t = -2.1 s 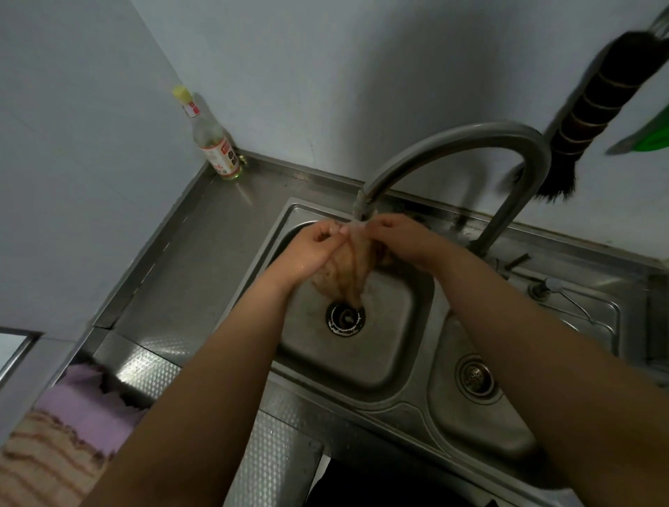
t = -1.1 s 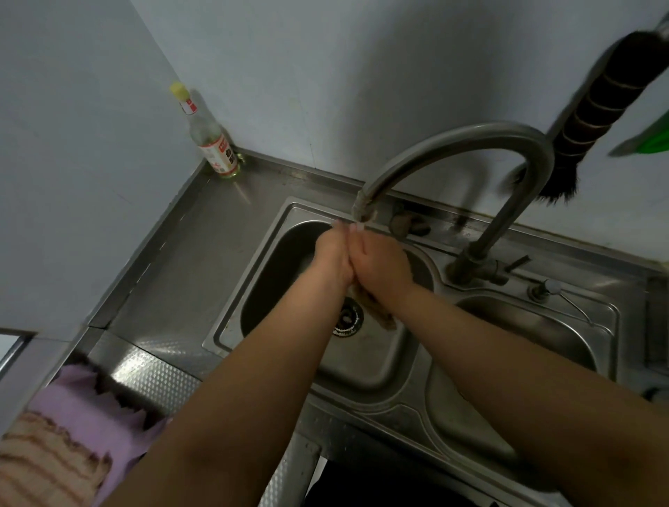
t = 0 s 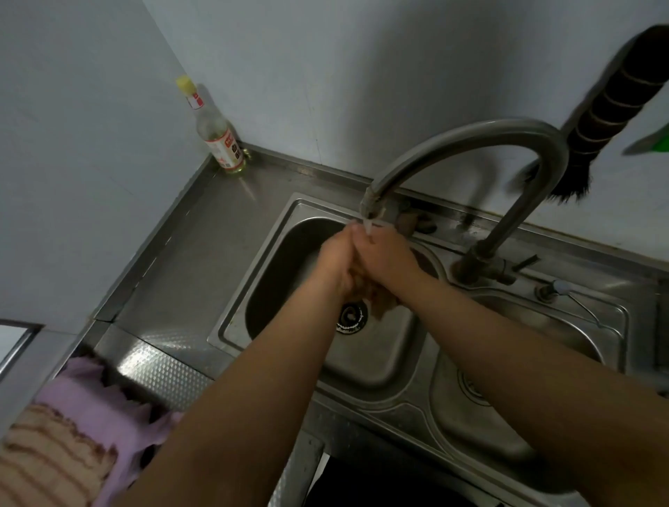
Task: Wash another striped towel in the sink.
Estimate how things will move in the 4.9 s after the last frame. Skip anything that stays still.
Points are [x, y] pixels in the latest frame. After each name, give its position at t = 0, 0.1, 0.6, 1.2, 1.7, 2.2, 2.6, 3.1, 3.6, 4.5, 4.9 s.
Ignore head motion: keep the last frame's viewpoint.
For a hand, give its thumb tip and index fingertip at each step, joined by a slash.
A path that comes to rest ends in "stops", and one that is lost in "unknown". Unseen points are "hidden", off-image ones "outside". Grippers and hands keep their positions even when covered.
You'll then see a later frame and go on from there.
beige towel with orange stripes: [370, 290] [379, 289] [371, 295] [367, 264] [369, 259] [380, 281] [366, 265] [359, 252] [378, 287] [365, 269] [359, 252]
left hand: [356, 225]/[373, 239] [367, 226]/[385, 241] [350, 218]/[372, 232] [354, 222]/[368, 227] [351, 222]/[355, 233] [362, 221]/[378, 233] [355, 238]/[356, 251] [295, 220]/[305, 228] [360, 237]/[376, 229] [363, 244]/[364, 259] [336, 230]/[342, 229]
right hand: [360, 224]/[351, 248] [376, 232]/[368, 247] [357, 220]/[355, 245] [352, 227]/[348, 242] [367, 222]/[365, 236] [373, 214]/[371, 239] [370, 227]/[371, 255] [375, 250]/[380, 249] [361, 219]/[367, 235] [363, 220]/[360, 232] [363, 270]/[359, 266]

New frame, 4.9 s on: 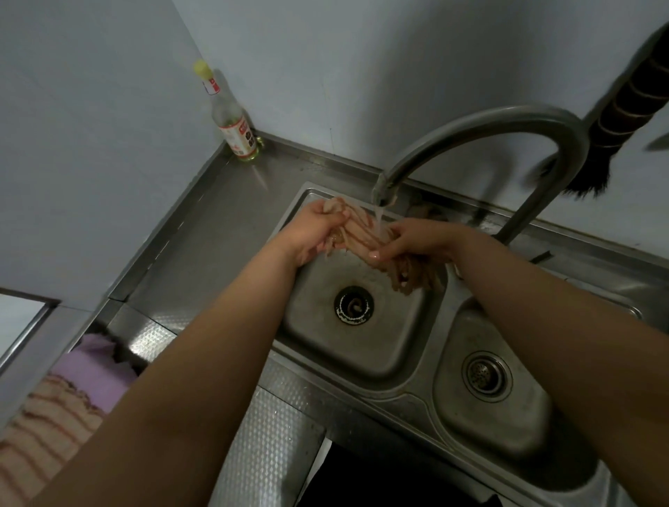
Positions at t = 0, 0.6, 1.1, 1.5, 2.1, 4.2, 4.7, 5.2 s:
beige towel with orange stripes: [368, 240] [375, 252] [387, 265] [379, 242] [372, 234] [361, 208] [372, 241] [368, 274]
left hand: [346, 218]/[352, 217] [354, 205]/[369, 227] [366, 215]/[384, 221] [369, 220]/[374, 229] [353, 215]/[352, 240] unknown
right hand: [372, 259]/[367, 254] [365, 204]/[360, 225] [370, 203]/[368, 226] [378, 208]/[375, 223] [386, 204]/[385, 215] [344, 206]/[340, 210] [374, 201]/[368, 204] [364, 206]/[354, 226]

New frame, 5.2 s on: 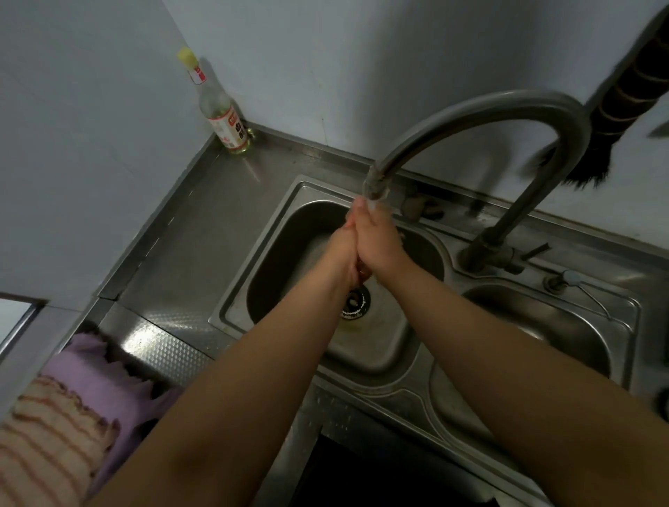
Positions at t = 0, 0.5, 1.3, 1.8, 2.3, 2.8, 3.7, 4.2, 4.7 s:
beige towel with orange stripes: [362, 270] [368, 247] [374, 233] [378, 223] [361, 226] [383, 216] [356, 238] [362, 229] [377, 231]
left hand: [358, 215]/[369, 224] [367, 233]/[374, 251] [356, 202]/[371, 206] [387, 223]/[393, 235] [317, 181]/[336, 200] [302, 223]/[317, 232] [338, 177]/[362, 190] [370, 201]/[389, 199] [378, 214]/[382, 247]
right hand: [357, 199]/[346, 221] [360, 195]/[358, 204] [354, 204]/[331, 209] [391, 173]/[383, 195] [388, 215]/[388, 232] [413, 182]/[400, 187] [362, 223]/[341, 218] [351, 214]/[354, 189] [386, 182]/[378, 196]

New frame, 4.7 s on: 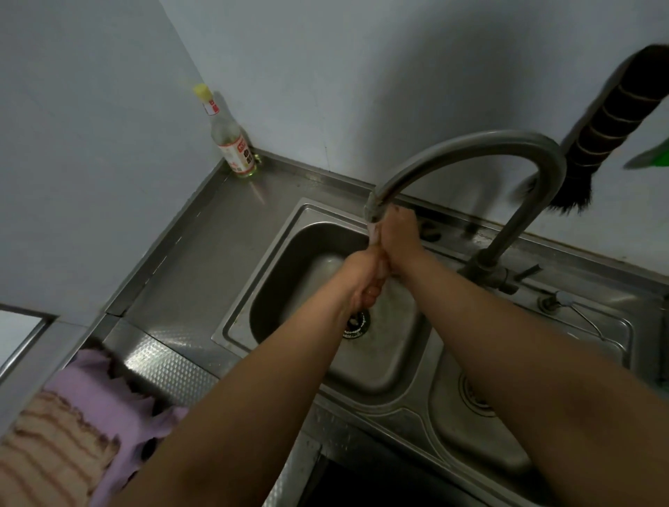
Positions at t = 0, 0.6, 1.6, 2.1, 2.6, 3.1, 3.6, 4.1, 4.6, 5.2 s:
beige towel with orange stripes: [376, 251] [387, 267] [394, 300] [390, 293] [389, 326] [390, 284] [399, 277] [369, 276] [399, 295] [388, 305]
left hand: [378, 236]/[381, 266] [368, 252]/[369, 248] [396, 245]/[410, 256] [360, 252]/[414, 276] [396, 313]/[422, 309] [385, 298]/[376, 270] [391, 276]/[398, 250] [378, 299]/[378, 305] [409, 330]/[403, 332] [373, 298]/[378, 272]
right hand: [385, 206]/[377, 219] [406, 275]/[410, 279] [383, 266]/[387, 249] [402, 271]/[404, 249] [397, 320]/[366, 266] [392, 279]/[385, 261] [369, 312]/[387, 307] [393, 308]/[366, 252] [400, 294]/[396, 277] [385, 299]/[390, 294]

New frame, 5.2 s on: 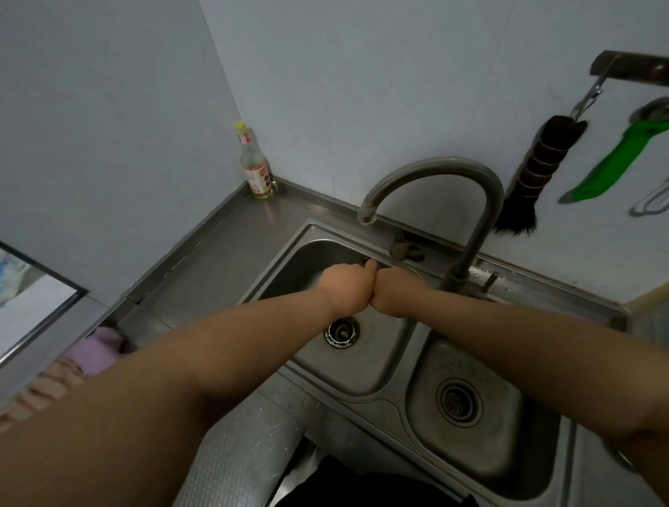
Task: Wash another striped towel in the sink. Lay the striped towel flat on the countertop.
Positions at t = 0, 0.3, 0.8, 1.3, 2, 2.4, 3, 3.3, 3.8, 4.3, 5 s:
beige towel with orange stripes: [371, 286] [367, 290] [360, 297] [278, 290] [72, 399] outside outside outside outside outside outside
left hand: [361, 285]/[366, 265] [366, 286]/[374, 264] [366, 285]/[372, 296] [211, 273]/[229, 288] [28, 372]/[26, 365] outside outside outside outside outside outside
right hand: [371, 287]/[375, 286] [372, 297]/[377, 301] [368, 286]/[367, 278] [320, 291]/[323, 283] [37, 351]/[47, 369] outside outside outside [35, 286]/[48, 290] [10, 360]/[33, 366] [9, 405]/[29, 372]

